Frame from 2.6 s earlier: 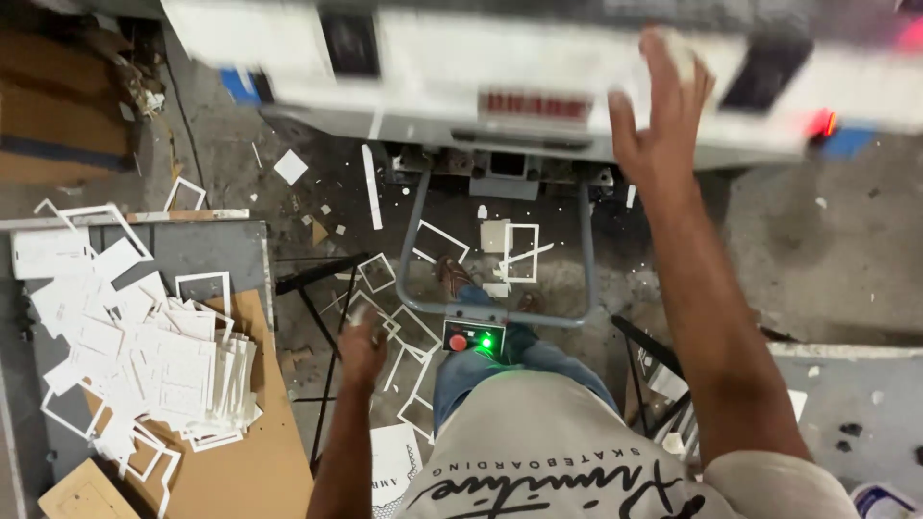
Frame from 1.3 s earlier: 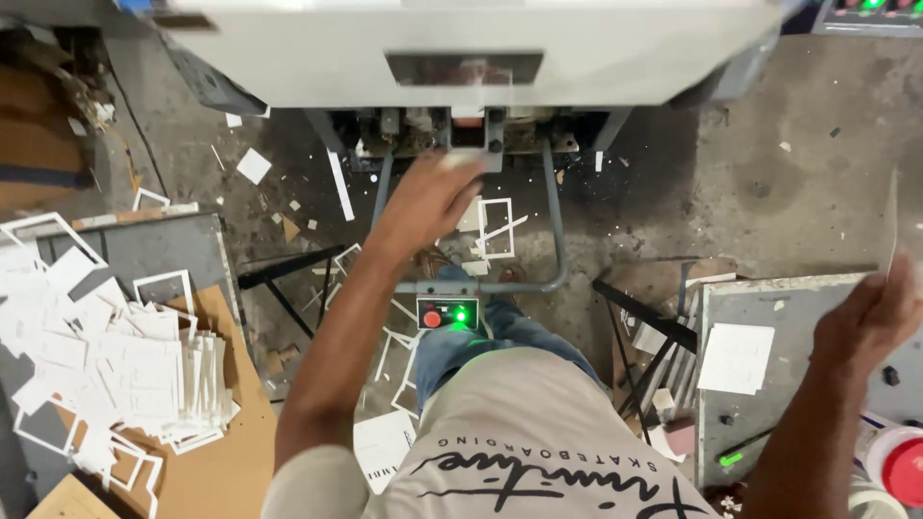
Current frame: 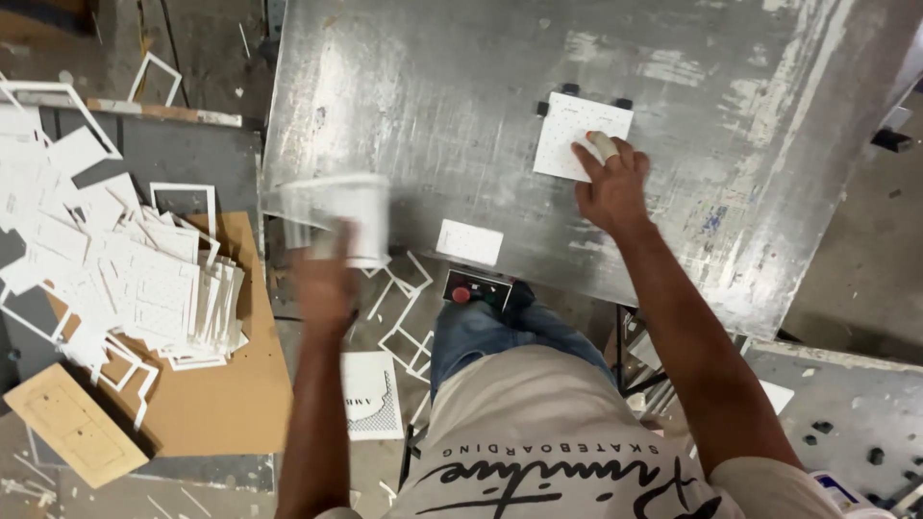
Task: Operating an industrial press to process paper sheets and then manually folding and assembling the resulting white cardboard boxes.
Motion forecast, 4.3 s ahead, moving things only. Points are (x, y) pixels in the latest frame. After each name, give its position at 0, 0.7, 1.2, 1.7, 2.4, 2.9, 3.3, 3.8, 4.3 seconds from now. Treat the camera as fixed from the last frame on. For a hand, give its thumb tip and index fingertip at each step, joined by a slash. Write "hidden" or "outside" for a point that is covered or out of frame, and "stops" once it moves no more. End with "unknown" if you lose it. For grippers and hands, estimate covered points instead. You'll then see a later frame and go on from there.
white printed paper sheet: (581, 137) (596, 69) hidden hidden hidden (587, 153) (595, 143) (552, 220) (437, 208)
white printed paper sheet: (773, 396) (773, 396) (773, 396) (773, 396) (726, 407) (734, 411) (731, 406) (831, 297) (602, 157)
small white card cutout: (470, 242) (457, 220) hidden hidden hidden hidden hidden hidden hidden
left hand: (335, 259)/(345, 226) (423, 237)/(442, 209) (265, 301)/(222, 286) (399, 324)/(394, 302) (428, 305)/(434, 287) (476, 298)/(481, 294) (612, 218)/(615, 164) (566, 293)/(564, 235) (423, 251)/(437, 219)
right hand: (583, 182)/(576, 147) (569, 105)/(600, 49) (703, 81)/(741, 34) (719, 350)/(783, 350) (712, 413)/(727, 414) (704, 404)/(725, 408) (741, 416)/(745, 417) (816, 340)/(812, 325) (583, 188)/(579, 158)

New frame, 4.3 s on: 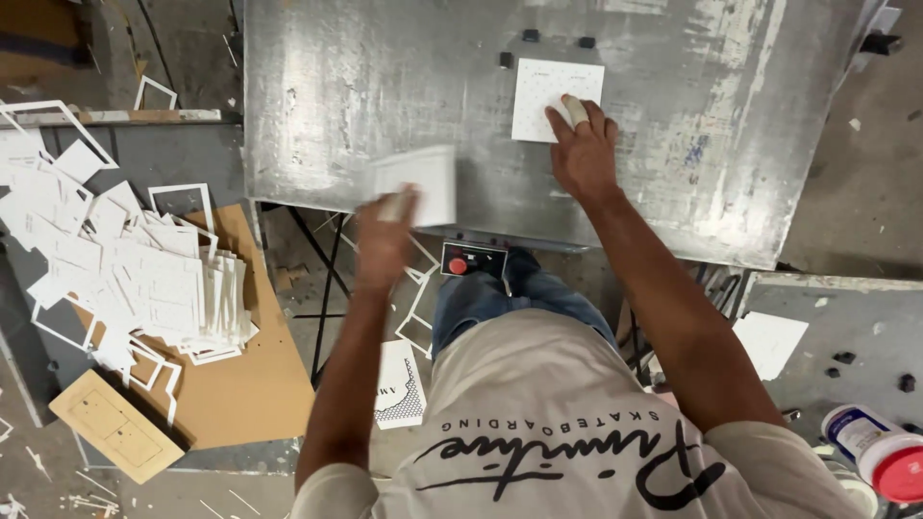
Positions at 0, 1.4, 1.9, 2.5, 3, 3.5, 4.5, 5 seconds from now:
white printed paper sheet: (557, 101) (886, 320) stops
stack of white printed sheets: hidden outside outside outside (820, 487) (849, 502) outside outside
green rubber band: hidden hidden hidden hidden hidden (720, 384) (744, 318) (752, 279)
left hand: (403, 230)/(410, 195) (557, 198)/(584, 182) (569, 224)/(586, 218) (675, 226)/(699, 216) (652, 374)/(662, 354) (674, 386)/(691, 358) (691, 328)/(693, 309) (707, 297)/(709, 262)
right hand: (561, 145)/(551, 113) (656, 280)/(692, 269) (579, 309)/(592, 302) (652, 374)/(658, 370) (725, 415)/(737, 426) (716, 399)/(725, 399) (729, 342)/(741, 346) (749, 344)/(761, 345)

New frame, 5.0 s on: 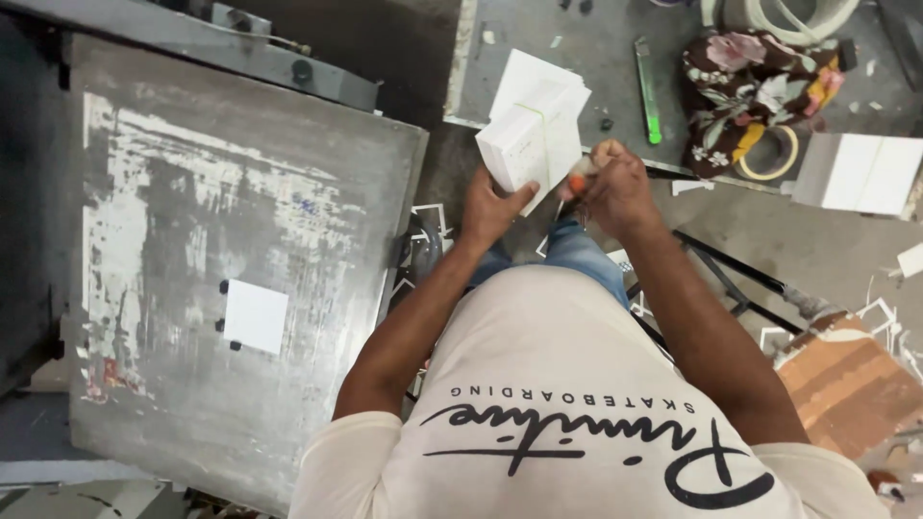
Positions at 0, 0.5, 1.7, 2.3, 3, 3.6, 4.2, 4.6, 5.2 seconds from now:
stack of white printed sheets: (531, 146) (528, 114) (467, 124) (499, 114) (604, 92) (448, 147) (453, 172) (450, 158) (452, 159)
green rubber band: (541, 127) (540, 97) (811, 79) hidden hidden hidden hidden hidden hidden
left hand: (535, 186)/(508, 167) (536, 178)/(500, 139) (464, 151)/(455, 129) (488, 154)/(480, 120) (573, 134)/(562, 75) (480, 186)/(443, 161) (498, 198)/(433, 163) (487, 193)/(441, 166) (486, 198)/(445, 166)
right hand: (593, 168)/(595, 158) (556, 127)/(558, 126) (809, 84)/(810, 73) (697, 111)/(721, 53) (610, 131)/(632, 81) (503, 150)/(484, 126) (495, 174)/(463, 100) (492, 169)/(474, 127) (490, 170)/(475, 115)

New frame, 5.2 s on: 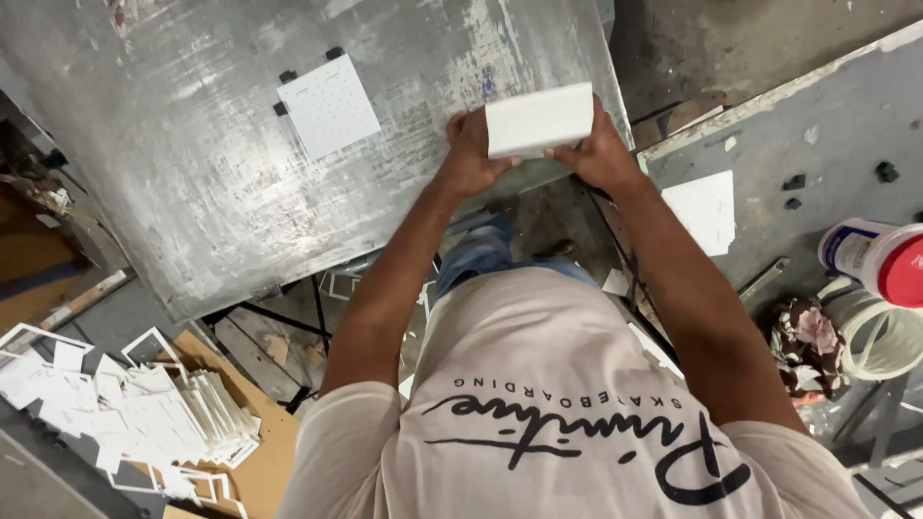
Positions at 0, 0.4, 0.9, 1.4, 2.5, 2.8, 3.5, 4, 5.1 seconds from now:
stack of white printed sheets: (539, 121) (537, 128) (531, 103) (577, 106) (643, 181) (569, 251) stops
stack of white printed sheets: (845, 429) (845, 429) (845, 429) (845, 429) (845, 429) (845, 429) (845, 429) (819, 481) (835, 515)
green rubber band: (751, 327) (751, 327) (751, 327) (751, 327) (751, 327) (751, 327) (751, 327) (697, 372) (725, 373)
left hand: (515, 167)/(504, 109) (512, 161)/(493, 97) (509, 160)/(489, 93) (528, 156)/(521, 88) (579, 175)/(580, 115) (534, 158)/(532, 93) (525, 284)/(548, 262) (573, 358)/(584, 346) (581, 356)/(584, 342)
right hand: (547, 151)/(574, 93) (563, 158)/(584, 69) (571, 125)/(571, 49) (591, 144)/(600, 99) (619, 195)/(641, 197) (608, 208)/(650, 198) (666, 356)/(667, 356) (660, 361)/(661, 368) (696, 354)/(680, 345)

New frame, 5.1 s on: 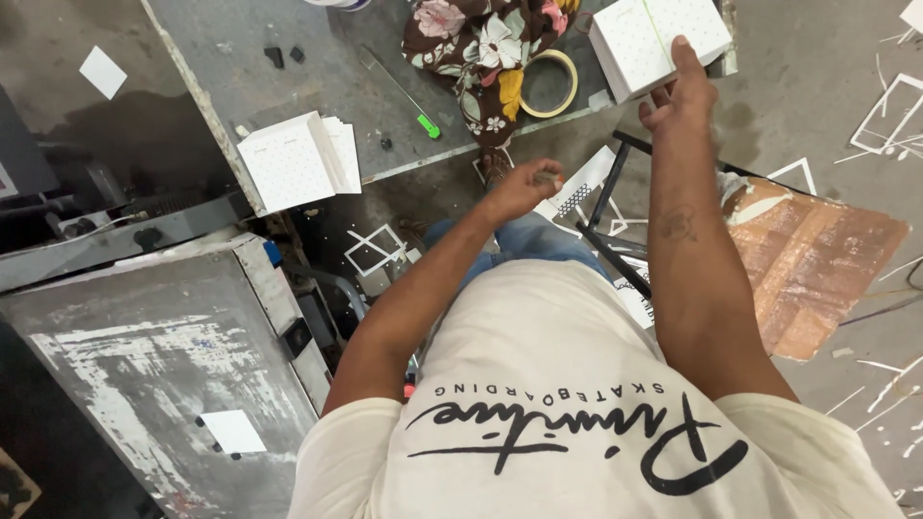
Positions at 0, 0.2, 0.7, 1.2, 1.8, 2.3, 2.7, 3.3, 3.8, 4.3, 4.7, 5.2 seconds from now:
stack of white printed sheets: (659, 40) (661, 41) (510, 127) (424, 135) (392, 134) (395, 172) (401, 175) (299, 215) (216, 272) (157, 303) (142, 310) (149, 291)
green rubber band: (656, 29) (667, 33) (534, 131) (472, 119) (473, 104) outside outside hidden hidden hidden hidden hidden
left hand: (563, 186)/(563, 171) (567, 184)/(569, 166) (536, 166)/(533, 133) (487, 160)/(452, 136) (468, 150)/(428, 121) (436, 195)/(407, 148) (439, 197)/(411, 151) (442, 218)/(404, 166) (361, 233)/(303, 207) (387, 224)/(300, 204) (376, 213)/(318, 195) (385, 211)/(327, 185)
right hand: (683, 41)/(677, 53) (697, 50)/(698, 56) (579, 146)/(595, 118) (496, 154)/(501, 149) (512, 149)/(513, 138) outside outside (485, 203)/(458, 105) (372, 206)/(319, 161) (389, 191)/(320, 124) (372, 200)/(329, 155) (401, 181)/(363, 132)

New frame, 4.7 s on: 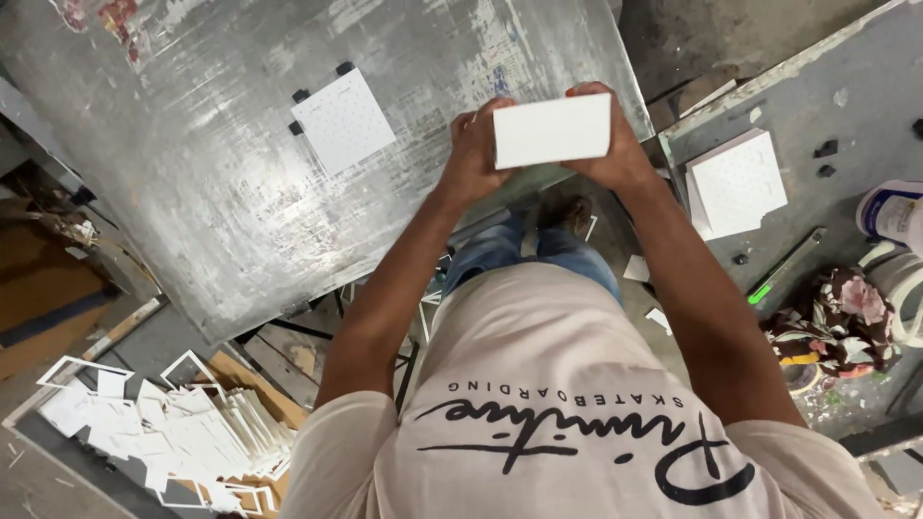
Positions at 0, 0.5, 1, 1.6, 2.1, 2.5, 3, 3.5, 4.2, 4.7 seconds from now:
stack of white printed sheets: (551, 131) (553, 109) (563, 128) (558, 140) (556, 105) (559, 115) (616, 131) (706, 186) (696, 168) (727, 170)
left hand: (523, 161)/(502, 94) (531, 167)/(509, 92) (543, 181)/(510, 81) (534, 164)/(513, 92) (531, 162)/(509, 84) (532, 157)/(514, 87) (580, 158)/(575, 87) (689, 188)/(687, 138) (679, 165)/(677, 84) (555, 197)/(553, 169)
right hand: (552, 158)/(575, 92) (563, 161)/(583, 96) (568, 170)/(602, 81) (563, 153)/(592, 96) (564, 157)/(601, 76) (578, 150)/(597, 81) (644, 164)/(660, 114) (741, 214)/(739, 196) (723, 192)/(772, 184) (678, 218)/(736, 172)

